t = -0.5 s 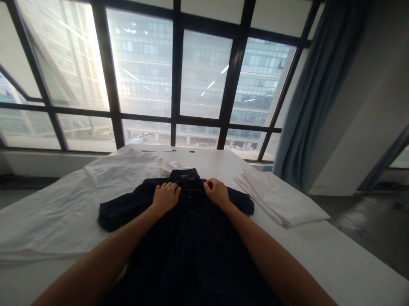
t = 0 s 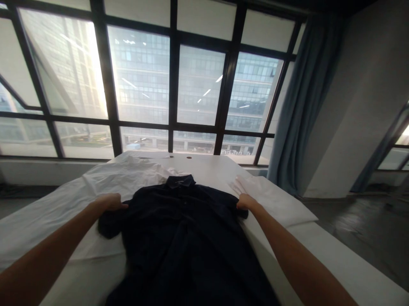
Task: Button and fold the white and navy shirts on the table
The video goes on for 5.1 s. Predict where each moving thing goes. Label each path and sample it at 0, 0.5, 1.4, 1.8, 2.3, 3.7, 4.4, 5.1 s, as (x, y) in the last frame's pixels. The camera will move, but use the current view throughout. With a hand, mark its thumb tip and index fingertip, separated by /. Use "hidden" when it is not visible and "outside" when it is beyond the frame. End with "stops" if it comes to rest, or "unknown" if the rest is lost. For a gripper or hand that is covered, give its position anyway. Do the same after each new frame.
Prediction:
navy short-sleeved shirt: (185, 238) (185, 253) (184, 213) (185, 220) (183, 245) (179, 253) (183, 256) (184, 255)
right hand: (239, 208)/(238, 204) (239, 203)/(239, 193) (195, 162)/(196, 159) (190, 181)/(192, 177) (214, 203)/(216, 198) (241, 258)/(238, 241) (249, 258)/(241, 239) outside/(220, 296)

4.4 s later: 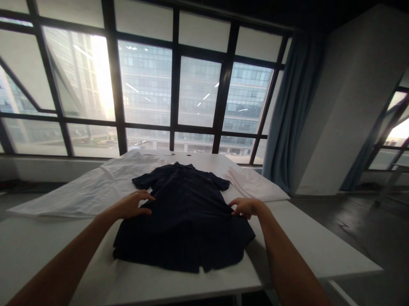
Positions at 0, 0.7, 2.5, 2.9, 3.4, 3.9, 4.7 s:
navy short-sleeved shirt: (184, 214) (185, 208) (183, 199) (183, 201) (182, 200) (182, 216) (181, 210)
left hand: (151, 212)/(155, 201) (169, 256)/(170, 247) (141, 172)/(139, 172) (168, 166)/(166, 168) (167, 160)/(164, 158) (163, 186)/(162, 184) (121, 255)/(136, 233)
right hand: (231, 217)/(227, 209) (213, 246)/(208, 233) (225, 179)/(227, 175) (200, 173)/(202, 172) (198, 167)/(201, 162) unknown

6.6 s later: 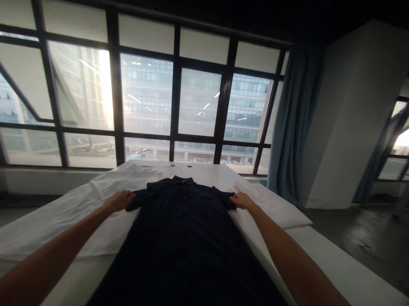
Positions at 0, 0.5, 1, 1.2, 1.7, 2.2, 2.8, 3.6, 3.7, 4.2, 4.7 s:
navy short-sleeved shirt: (184, 238) (183, 227) (185, 233) (186, 234) (191, 235) (189, 237) (192, 235) (180, 236) (179, 236) (181, 235) (182, 225)
left hand: (137, 195)/(136, 201) (134, 197)/(129, 196) unknown
right hand: (228, 200)/(232, 206) (228, 200)/(233, 200) (228, 195)/(233, 190) (228, 195)/(232, 190) (227, 197)/(230, 191) (227, 198)/(229, 191) (229, 194)/(231, 188) (178, 209)/(178, 198) (174, 210)/(177, 202) (184, 211)/(192, 199) (196, 184)/(200, 185)

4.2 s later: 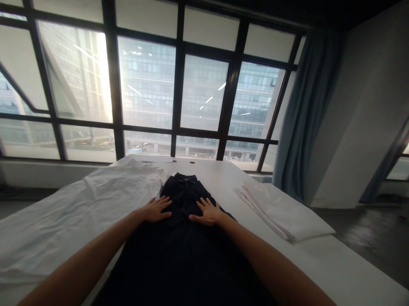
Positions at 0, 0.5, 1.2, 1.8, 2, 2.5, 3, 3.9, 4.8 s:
navy short-sleeved shirt: (184, 242) (184, 228) (187, 231) (187, 247) (188, 257) (189, 274) (189, 281) (208, 284) (201, 244)
left hand: (172, 213)/(173, 201) (171, 178)/(167, 181) (178, 186)/(174, 180) (176, 212)/(174, 201) (169, 214)/(166, 202) (140, 247)/(123, 249) (119, 289)/(123, 267) (188, 229)/(188, 228) (173, 196)/(176, 194)
right hand: (188, 216)/(196, 201) (200, 183)/(205, 183) (199, 188)/(203, 184) (201, 207)/(206, 198) (213, 209)/(218, 202) (240, 237)/(245, 236) (240, 245)/(241, 241) (241, 243)/(241, 239) outside

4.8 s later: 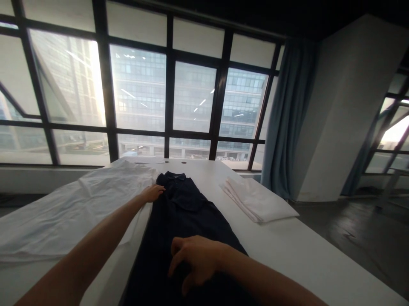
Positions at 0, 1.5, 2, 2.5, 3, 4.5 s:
navy short-sleeved shirt: (184, 228) (189, 232) (189, 232) (189, 245) (189, 249) (176, 266)
left hand: (162, 191)/(165, 191) (172, 200)/(171, 199) (174, 200)/(174, 201) (175, 206)/(167, 195) (174, 213)/(168, 201) outside/(182, 252)
right hand: (183, 296)/(169, 277) (171, 304)/(154, 267) outside/(153, 267) (204, 211)/(206, 205) (210, 215)/(212, 215) (178, 253)/(181, 220)

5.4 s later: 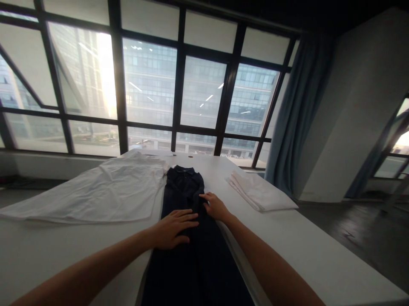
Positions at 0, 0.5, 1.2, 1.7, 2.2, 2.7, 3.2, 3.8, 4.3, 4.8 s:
navy short-sleeved shirt: (190, 236) (188, 215) (185, 208) (186, 215) (184, 209) (184, 208) (184, 211) (186, 233) (189, 226) (190, 234)
left hand: (190, 241)/(200, 229) (202, 195)/(198, 193) (193, 192)/(193, 188) (196, 195)/(195, 192) (174, 181)/(171, 176) (173, 168)/(170, 169) (172, 167)/(168, 164) (172, 222)/(179, 211) (160, 228)/(171, 226) (165, 222)/(163, 231)
right hand: (205, 203)/(199, 195) (207, 185)/(200, 177) (196, 175)/(195, 175) (196, 176)/(196, 174) (194, 175)/(197, 175) (196, 172)/(198, 171) (196, 174)/(199, 169) (200, 206)/(196, 200) (213, 226)/(199, 213) (214, 221)/(205, 222)

